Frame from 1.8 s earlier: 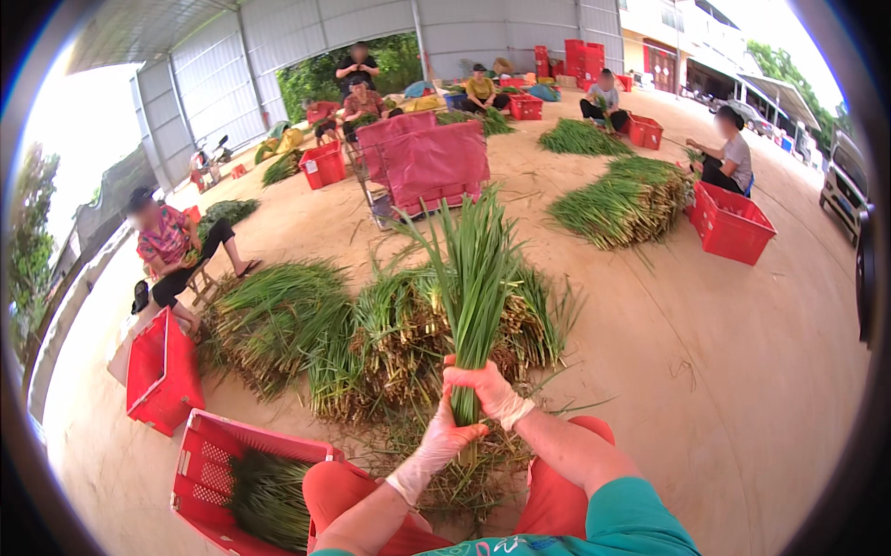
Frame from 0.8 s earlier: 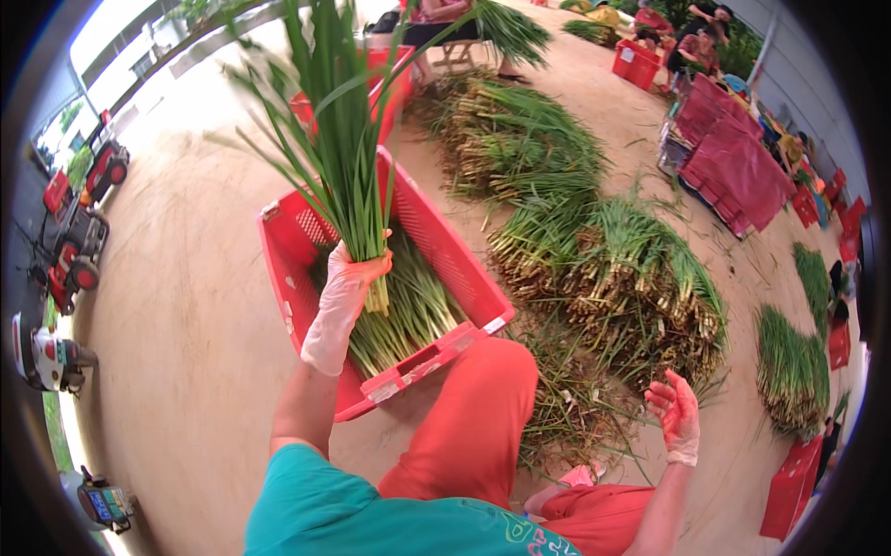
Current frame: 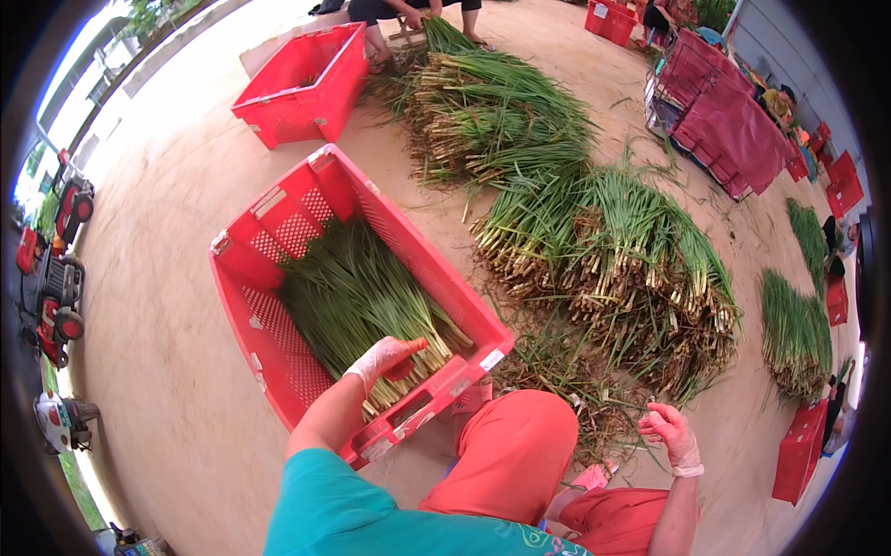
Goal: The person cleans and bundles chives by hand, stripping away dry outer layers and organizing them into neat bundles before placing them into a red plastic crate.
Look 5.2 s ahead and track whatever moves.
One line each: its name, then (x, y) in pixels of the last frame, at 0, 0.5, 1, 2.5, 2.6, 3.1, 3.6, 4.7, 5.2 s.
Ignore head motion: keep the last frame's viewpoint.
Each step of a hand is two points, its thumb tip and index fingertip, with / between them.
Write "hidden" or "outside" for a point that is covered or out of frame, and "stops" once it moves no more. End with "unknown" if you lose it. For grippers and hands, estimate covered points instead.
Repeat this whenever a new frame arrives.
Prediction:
bundle of green chives: hidden hidden (646, 221) (683, 222) (686, 221) (715, 259) (747, 406) (737, 408) (745, 417)
left hand: (425, 339)/(412, 366) (424, 344)/(414, 355) (620, 251)/(605, 250) (667, 248)/(665, 235) (666, 246)/(668, 224) (666, 263)/(725, 226) (674, 435)/(740, 436) (645, 455)/(641, 451) (673, 433)/(689, 424)
right hand: (655, 415)/(650, 407) (642, 435)/(648, 413) (649, 465)/(659, 430) (660, 465)/(669, 434) (660, 459)/(665, 429) (715, 394)/(696, 383) (769, 420)/(760, 379) (762, 408)/(761, 398) (755, 405)/(750, 403)

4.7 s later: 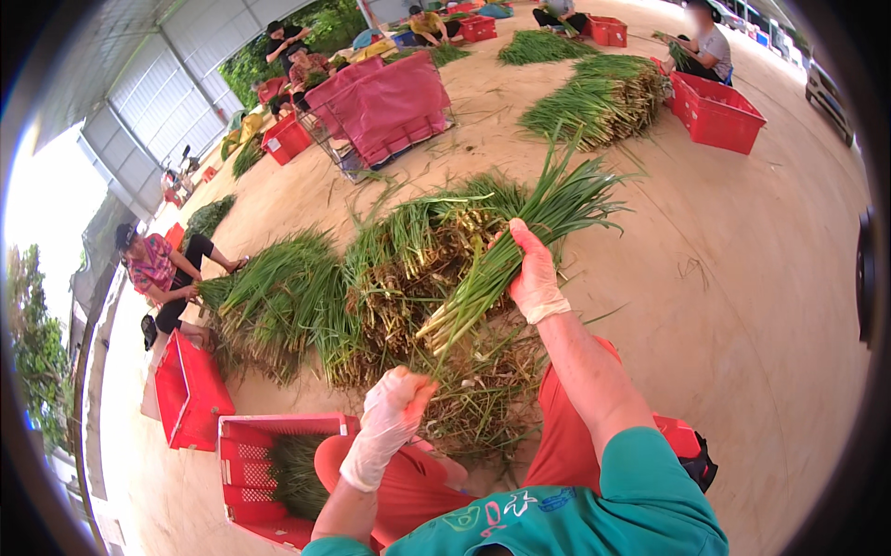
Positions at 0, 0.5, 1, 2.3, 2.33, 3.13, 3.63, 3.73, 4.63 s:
bundle of green chives: (508, 253) (512, 250) (493, 267) (496, 260) (497, 259) (490, 271) (486, 251) (493, 248) (446, 297)
left hand: (434, 387)/(424, 390) (442, 351)/(440, 335) (433, 368)/(435, 358) (439, 476)/(455, 452) (438, 465)/(452, 437) (428, 419)/(437, 416) (433, 348)/(433, 352) (439, 354)/(439, 360) (400, 312)/(396, 312)
right hand: (516, 224)/(510, 222) (501, 236)/(501, 240) (484, 246)/(478, 246) (520, 226)/(509, 229) (521, 226)/(509, 229) (507, 228)/(498, 234) (470, 258)/(468, 257) (472, 257)/(471, 255) (438, 282)/(434, 291)

